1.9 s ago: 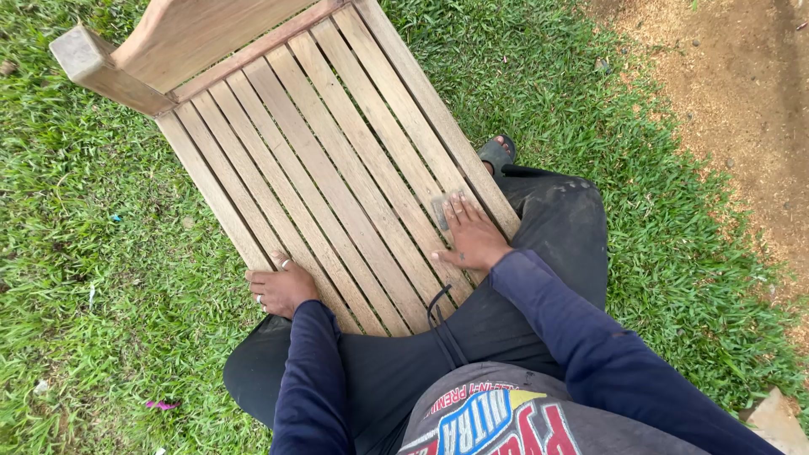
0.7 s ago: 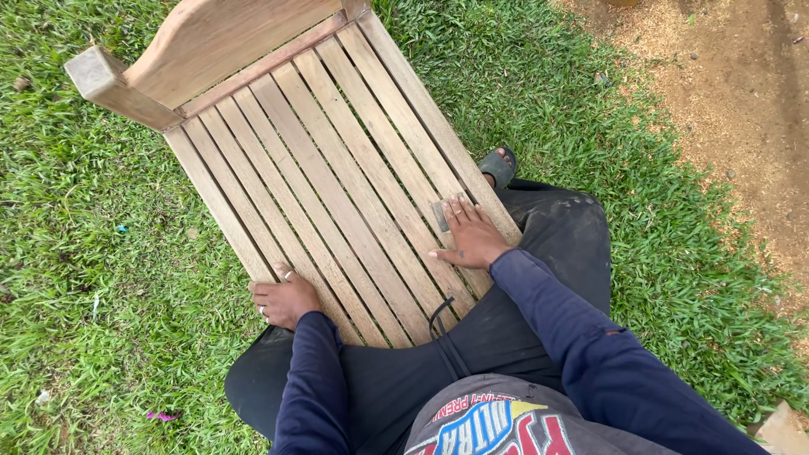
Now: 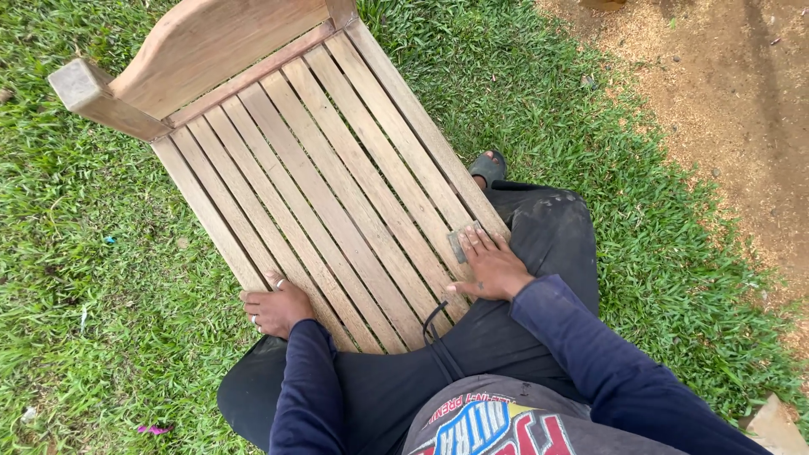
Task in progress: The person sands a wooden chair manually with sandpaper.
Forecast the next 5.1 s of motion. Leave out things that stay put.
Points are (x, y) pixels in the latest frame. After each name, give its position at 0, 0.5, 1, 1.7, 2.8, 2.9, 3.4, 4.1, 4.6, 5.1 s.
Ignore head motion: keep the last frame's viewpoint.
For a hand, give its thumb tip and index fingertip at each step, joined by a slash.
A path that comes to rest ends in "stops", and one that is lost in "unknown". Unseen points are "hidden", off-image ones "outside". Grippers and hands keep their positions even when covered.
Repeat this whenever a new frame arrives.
gray piece of sandpaper: (465, 241) (465, 240) (456, 237) (443, 224) (440, 232) (441, 233) (438, 233) (445, 236) (440, 213) (462, 217)
left hand: (270, 272)/(239, 298) (268, 269)/(237, 296) (269, 266)/(239, 292) (282, 301)/(270, 323) (277, 297)/(265, 322) stops
right hand: (448, 283)/(462, 229) (453, 284)/(461, 231) (449, 281)/(453, 230) (437, 281)/(448, 226) (438, 253)/(438, 217) (439, 249)/(439, 216) (435, 247)/(435, 219) (457, 246)/(448, 230) (450, 220)/(449, 204) (459, 221)/(460, 208)

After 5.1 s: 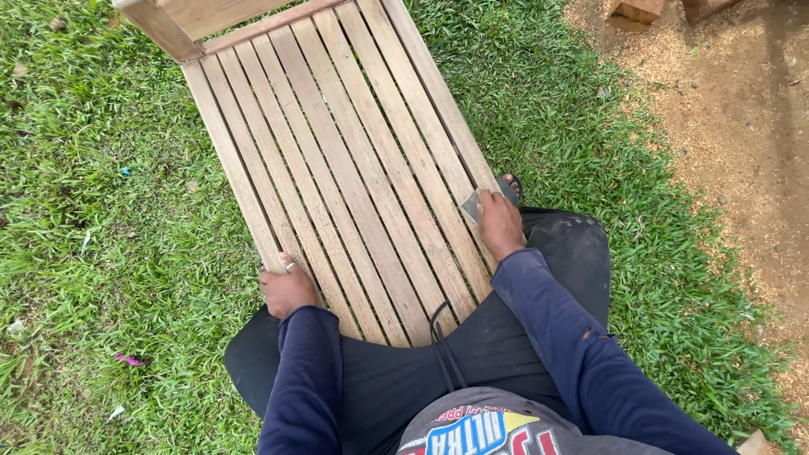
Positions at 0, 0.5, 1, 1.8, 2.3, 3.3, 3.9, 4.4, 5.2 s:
gray piece of sandpaper: (480, 202) (474, 205) (475, 204) (478, 206) (464, 207) (473, 208) (457, 257) (456, 263) (463, 281)
left hand: (284, 256)/(268, 278) (285, 258)/(267, 279) (284, 257)/(266, 280) (282, 257)/(268, 280) (283, 258)/(268, 281) (283, 257)/(269, 281) (459, 270)/(448, 243) (456, 270)/(446, 267) (460, 287)/(457, 284)
right hand: (477, 206)/(480, 193) (457, 224)/(479, 198) (462, 217)/(486, 193) (471, 202)/(476, 203) (463, 217)/(464, 212) (477, 217)/(470, 205) (463, 258)/(454, 245) (475, 266)/(467, 251) (483, 277)/(473, 269)

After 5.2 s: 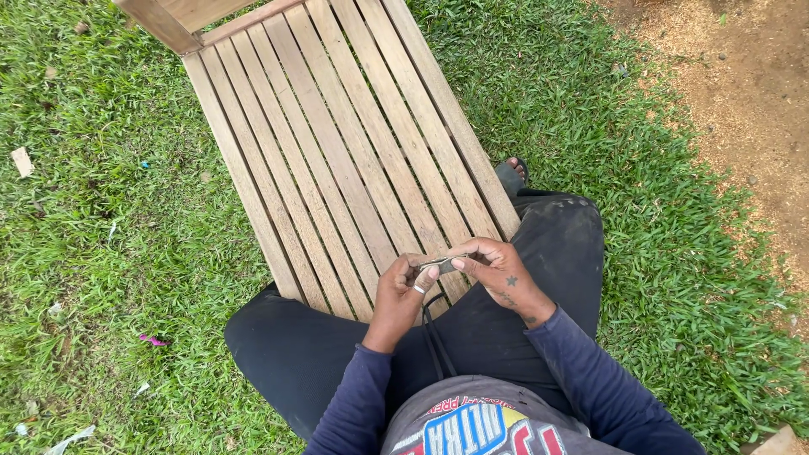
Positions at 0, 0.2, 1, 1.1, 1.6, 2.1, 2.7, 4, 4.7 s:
gray piece of sandpaper: (440, 265) (440, 280) (447, 275) (448, 274) (414, 247) (398, 217) (415, 254) (420, 259) (415, 250)
left hand: (436, 271)/(434, 268) (440, 287)/(435, 289) (447, 292)/(443, 267) (445, 290)/(441, 272) (413, 265)/(413, 243) (403, 231)/(400, 206) (423, 265)/(420, 240) (422, 272)/(424, 245) (416, 266)/(420, 237)
right hand: (460, 262)/(451, 254) (455, 280)/(446, 273) (454, 277)/(451, 274) (454, 276)/(451, 271) (450, 258)/(452, 245) (449, 268)/(445, 259) (448, 289)/(452, 285) (548, 300)/(550, 286) (547, 299)/(548, 287)

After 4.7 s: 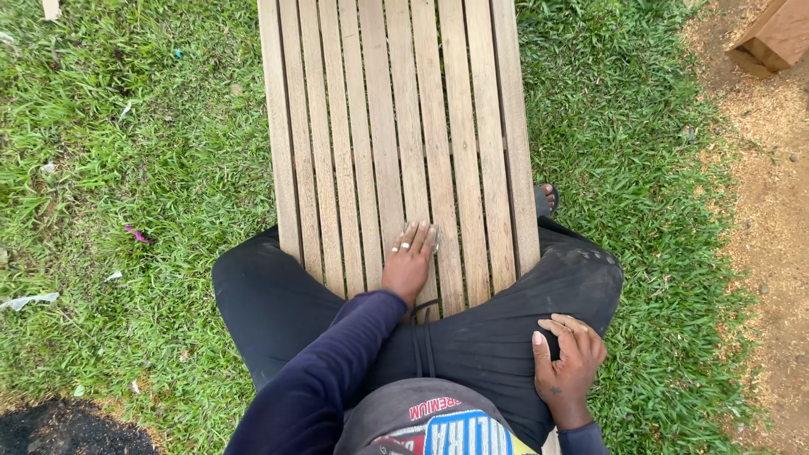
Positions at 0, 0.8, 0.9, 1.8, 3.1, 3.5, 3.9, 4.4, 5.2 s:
gray piece of sandpaper: (422, 238) (415, 161) (411, 143) (408, 198) (416, 231) (413, 140) (420, 235) (419, 218) (417, 189)
left hand: (418, 253)/(431, 226) (415, 176)/(422, 151) (411, 153)/(417, 129) (411, 214)/(417, 188) (416, 248)/(426, 219) (413, 158)/(421, 133) (415, 255)/(429, 226) (416, 237)/(429, 206) (412, 205)/(421, 176)

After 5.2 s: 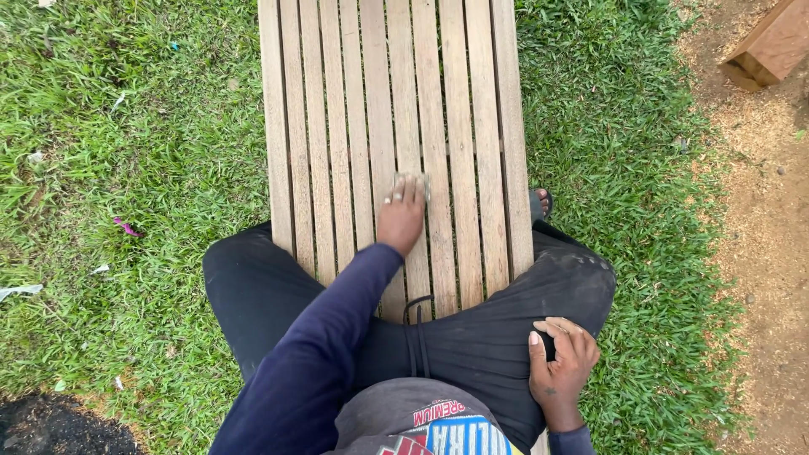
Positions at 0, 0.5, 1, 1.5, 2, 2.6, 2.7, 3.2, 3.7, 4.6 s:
gray piece of sandpaper: (413, 187) (409, 127) (409, 148) (414, 190) (415, 206) (419, 206) (415, 214) (416, 195) (413, 129) (405, 163)
left hand: (408, 203)/(418, 174) (410, 144)/(410, 122) (409, 162)/(410, 140) (410, 206)/(416, 182) (416, 216)/(417, 193) (415, 223)/(422, 199) (414, 232)/(420, 207) (407, 212)/(420, 184) (418, 131)/(419, 121) (403, 170)/(394, 145)

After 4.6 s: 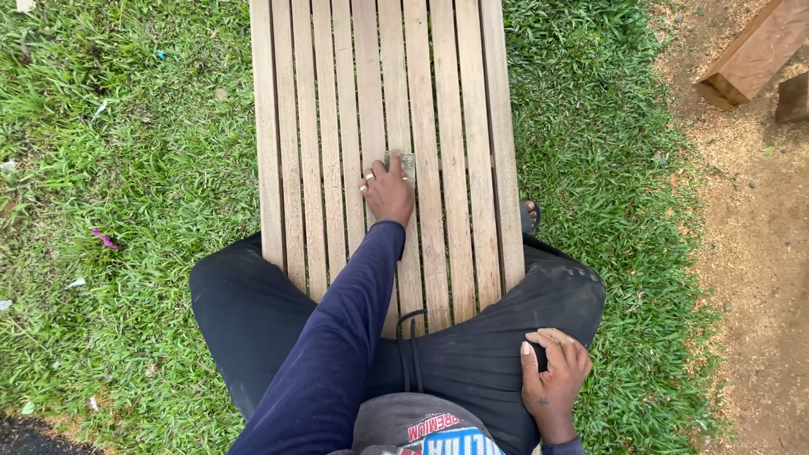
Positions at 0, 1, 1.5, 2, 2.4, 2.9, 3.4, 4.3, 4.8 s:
gray piece of sandpaper: (401, 168) (397, 134) (401, 201) (408, 223) (408, 151) (405, 220) (403, 218) (401, 216) (412, 219)
left hand: (399, 175)/(389, 150) (400, 138)/(375, 122) (404, 204)/(384, 188) (414, 217)/(391, 206) (411, 137)/(390, 126) (412, 215)/(393, 200) (417, 230)/(403, 206) (407, 240)/(408, 218) (408, 234)/(414, 209)

